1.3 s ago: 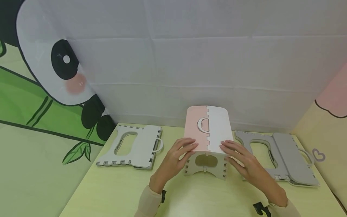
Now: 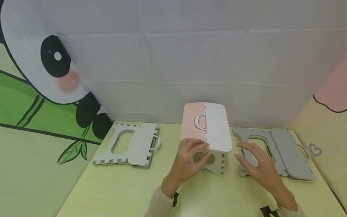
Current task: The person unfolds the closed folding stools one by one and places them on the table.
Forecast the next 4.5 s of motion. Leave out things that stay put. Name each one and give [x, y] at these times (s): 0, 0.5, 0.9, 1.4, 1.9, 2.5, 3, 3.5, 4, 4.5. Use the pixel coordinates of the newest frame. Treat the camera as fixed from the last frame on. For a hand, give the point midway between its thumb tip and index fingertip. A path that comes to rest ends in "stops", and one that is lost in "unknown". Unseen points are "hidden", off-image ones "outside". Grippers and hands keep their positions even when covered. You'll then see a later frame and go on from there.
left hand: [204, 150] [213, 156] [222, 161] [234, 168] [244, 173] [249, 174] [252, 175] [252, 173] [254, 171] [257, 170]
right hand: [232, 152] [239, 155] [245, 156] [253, 157] [260, 156] [267, 155] [272, 155] [278, 156] [283, 156] [287, 156]

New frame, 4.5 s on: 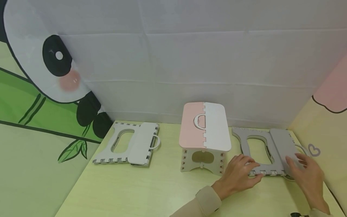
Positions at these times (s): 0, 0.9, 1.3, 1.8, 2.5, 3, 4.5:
left hand: [255, 170] [258, 169] [261, 168] [263, 168] [264, 169] [266, 171] [260, 169]
right hand: [285, 156] [292, 157] [296, 158] [300, 157] stops

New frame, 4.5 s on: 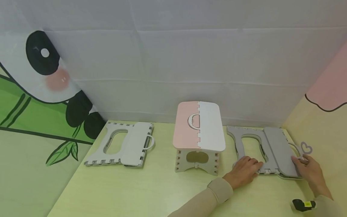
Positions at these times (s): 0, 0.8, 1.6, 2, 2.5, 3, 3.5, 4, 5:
gray folding stool: [268, 151] [268, 153] [268, 156] [269, 157] [270, 160] stops
left hand: [254, 168] [253, 169] [253, 172] [253, 174] [252, 177] [254, 177] [260, 178] stops
right hand: [294, 155] [284, 156] [283, 160] [283, 162] [286, 164] [293, 164] [296, 159] stops

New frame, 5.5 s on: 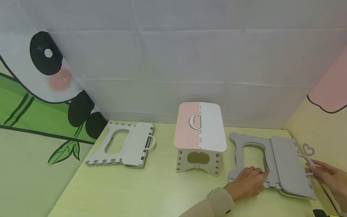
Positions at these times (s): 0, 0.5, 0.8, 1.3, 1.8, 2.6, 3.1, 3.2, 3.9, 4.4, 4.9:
gray folding stool: [273, 163] [276, 164] [277, 164] [279, 165] [282, 165] [284, 164] [286, 164] [286, 164] [286, 162] stops

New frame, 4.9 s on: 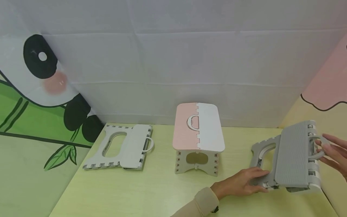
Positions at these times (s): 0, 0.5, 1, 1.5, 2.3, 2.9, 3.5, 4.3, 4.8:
right hand: [316, 139] [312, 137] [309, 135] [306, 134] [303, 133] [304, 136] [306, 143] [300, 157] [299, 162]

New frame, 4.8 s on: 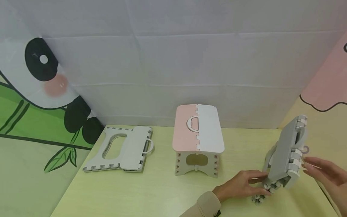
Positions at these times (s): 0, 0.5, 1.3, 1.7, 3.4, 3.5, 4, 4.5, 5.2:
right hand: [299, 163] [297, 167] [289, 176] [286, 180] [274, 182] [275, 182] [273, 184] [269, 181] [270, 183]

